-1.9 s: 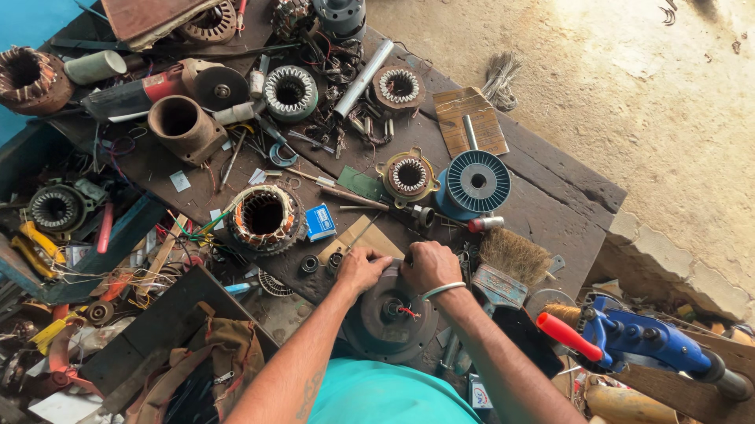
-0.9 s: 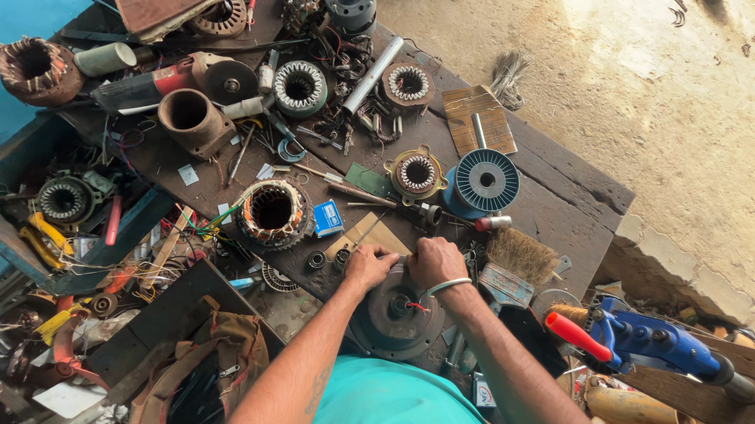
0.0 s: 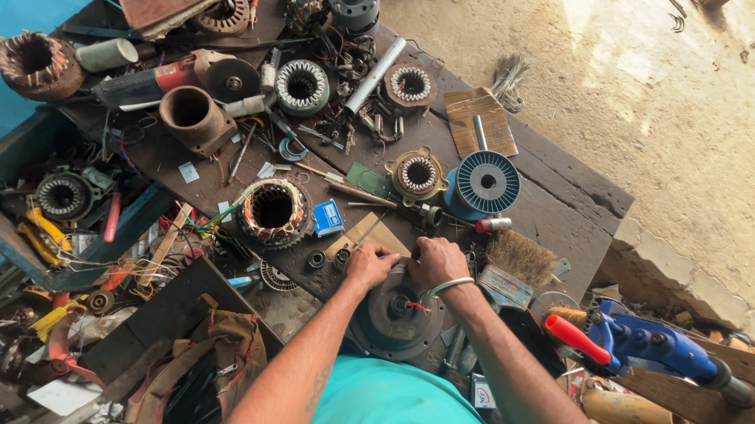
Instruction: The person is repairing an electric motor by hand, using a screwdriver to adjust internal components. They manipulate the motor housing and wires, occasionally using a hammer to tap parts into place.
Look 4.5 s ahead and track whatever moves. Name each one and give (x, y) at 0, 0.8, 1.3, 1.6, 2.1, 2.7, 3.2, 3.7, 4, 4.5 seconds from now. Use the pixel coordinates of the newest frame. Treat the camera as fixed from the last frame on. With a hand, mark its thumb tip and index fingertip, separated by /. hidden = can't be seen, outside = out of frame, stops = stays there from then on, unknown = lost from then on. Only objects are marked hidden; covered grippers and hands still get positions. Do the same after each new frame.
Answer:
left hand: (397, 256)/(388, 256) (382, 253)/(376, 251) (371, 264)/(367, 260) (377, 259)/(369, 261) (401, 247)/(379, 261) (397, 250)/(380, 266) (398, 254)/(381, 269) (397, 245)/(379, 260) stops
right hand: (412, 262)/(417, 257) (433, 277)/(445, 281) (447, 276)/(455, 275) (436, 275)/(436, 275) (433, 261)/(430, 270) (434, 266)/(428, 274) (433, 275)/(426, 283) (426, 305)/(415, 283) (417, 327)/(404, 304) (412, 316)/(404, 304)

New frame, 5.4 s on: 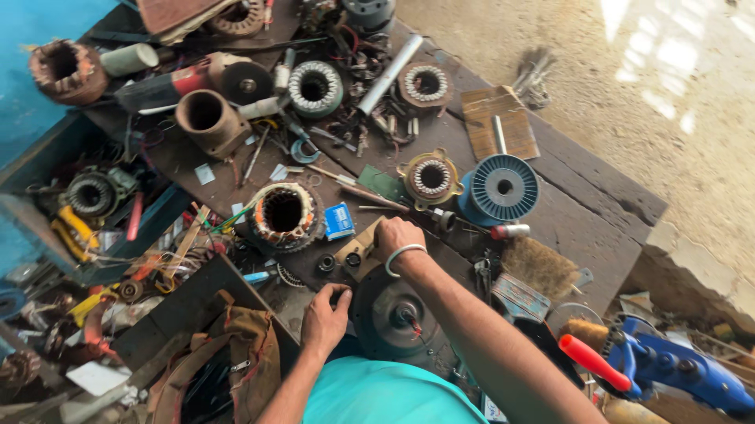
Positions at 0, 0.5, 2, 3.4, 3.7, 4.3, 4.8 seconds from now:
left hand: (347, 292)/(344, 289) (370, 259)/(365, 258) (402, 261)/(396, 260) (411, 254)/(401, 253) (412, 255)/(404, 255) stops
right hand: (374, 256)/(379, 244) (427, 249)/(422, 236) (424, 275)/(427, 268) (429, 265)/(432, 259) (431, 264)/(437, 258) (432, 267)/(439, 263) (433, 270)/(438, 264)

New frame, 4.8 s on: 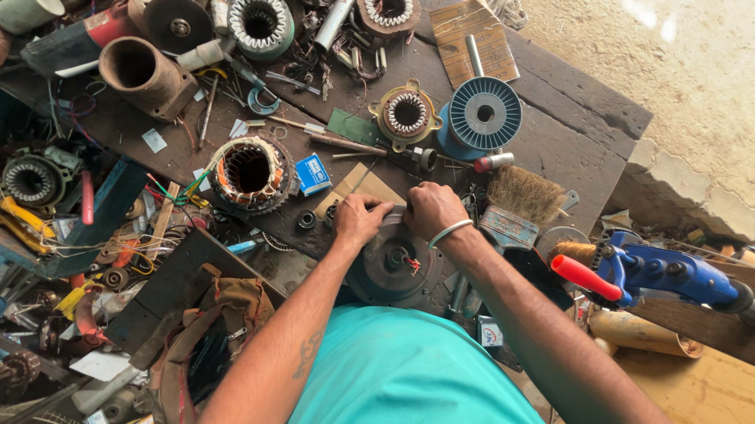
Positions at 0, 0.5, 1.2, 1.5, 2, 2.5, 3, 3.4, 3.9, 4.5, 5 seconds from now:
round dark metal motor housing with red wires: (393, 259) (393, 256) (393, 259) (389, 255) (389, 256) (389, 254) (387, 254) (385, 254) (390, 253) (381, 247) (369, 236)
left hand: (390, 205)/(383, 205) (391, 204)/(385, 205) (386, 208)/(378, 204) (360, 216)/(355, 211) (368, 203)/(367, 203) (374, 194)/(365, 212) (371, 199)/(363, 215) (370, 198)/(363, 212) (375, 193)/(367, 203) (369, 185)/(354, 203) (373, 181)/(356, 185)
right hand: (411, 216)/(416, 210) (411, 216)/(416, 210) (416, 217)/(431, 216) (435, 242)/(448, 237) (404, 200)/(413, 208) (407, 198)/(412, 212) (412, 203)/(412, 214) (410, 203)/(411, 215) (464, 236)/(468, 231) (528, 366)/(515, 367) outside

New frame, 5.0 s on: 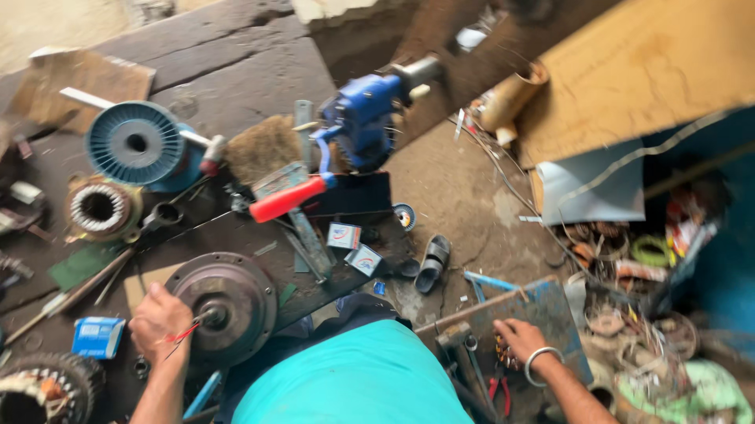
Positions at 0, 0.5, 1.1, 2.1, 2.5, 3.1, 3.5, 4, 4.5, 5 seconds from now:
round dark metal motor housing with red wires: (221, 310) (221, 318) (213, 320) (237, 312) (235, 317) (230, 320) (225, 318) (229, 322) (233, 319) (233, 317)
ball-peen hammer with dark handle: hidden (467, 378) (472, 383) (264, 297) (239, 310) (249, 303) (254, 291) (279, 290) (272, 293) (262, 307)
left hand: (155, 283)/(161, 293) (171, 276)/(170, 289) (157, 279)/(152, 281) (150, 287)/(179, 303) (154, 281)/(181, 299) (153, 279)/(181, 296) (155, 276)/(179, 292) (196, 251)/(197, 261) (170, 287)/(180, 300) (167, 282)/(188, 300)
right hand: (495, 321)/(495, 327) (470, 389)/(477, 369) (457, 384)/(475, 373) (288, 320)/(266, 292) (259, 327)/(236, 301) (284, 313)/(257, 289) (286, 308)/(265, 292) (301, 312)/(287, 289) (294, 313)/(283, 295) (286, 320)/(265, 292)

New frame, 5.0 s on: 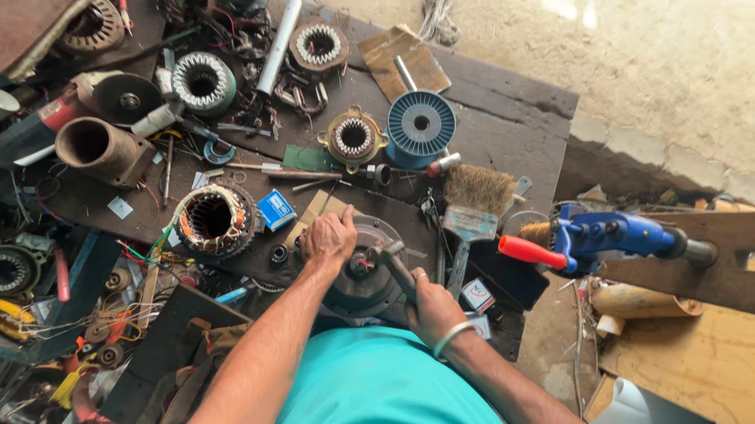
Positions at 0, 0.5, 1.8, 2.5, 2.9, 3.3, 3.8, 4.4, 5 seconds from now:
round dark metal motor housing with red wires: (360, 265) (356, 259) (360, 268) (361, 266) (362, 265) (363, 265) (364, 265) (364, 262) (367, 234)
ball-peen hammer with dark handle: (405, 280) (413, 264) (446, 224) stops
left hand: (351, 206)/(340, 227) (353, 204)/(341, 224) (356, 205)/(344, 223) (357, 205)/(345, 224) (357, 205)/(345, 224) (357, 205)/(347, 223) (360, 205)/(349, 224) (359, 205)/(348, 223) (362, 175)/(350, 195)
right hand: (412, 304)/(416, 272) (419, 294)/(420, 275) (382, 227)/(387, 224) (377, 224)/(387, 227) (377, 224)/(387, 225) (380, 223)/(387, 225) (382, 225)/(389, 227) (378, 221)/(388, 223) (389, 193)/(395, 196)

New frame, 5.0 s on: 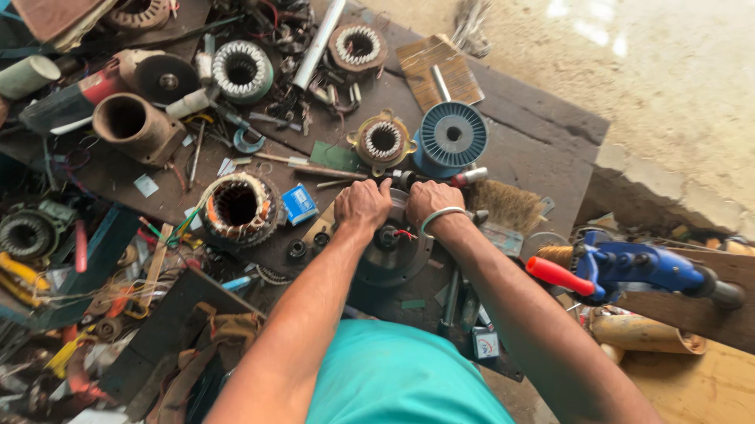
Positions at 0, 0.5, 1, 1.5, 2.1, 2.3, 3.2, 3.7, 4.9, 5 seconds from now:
round dark metal motor housing with red wires: (387, 239) (386, 238) (387, 237) (387, 236) (386, 237) (387, 237) (384, 240) (381, 238) (380, 261) (381, 258)
left hand: (389, 180)/(373, 198) (390, 177)/(375, 193) (391, 177)/(377, 194) (392, 177)/(379, 194) (392, 177)/(379, 193) (394, 176)/(380, 191) (386, 179)/(370, 183) (353, 224)/(331, 212) (379, 235)/(361, 210) (382, 221)/(360, 207)
right hand: (414, 201)/(419, 204) (411, 197)/(416, 199) (407, 197)/(416, 197) (405, 166)/(427, 168) (410, 197)/(420, 196) (418, 199)/(422, 198) (409, 195)/(416, 198) (421, 218)/(435, 221) (405, 302)/(417, 304) (415, 295)/(426, 295)

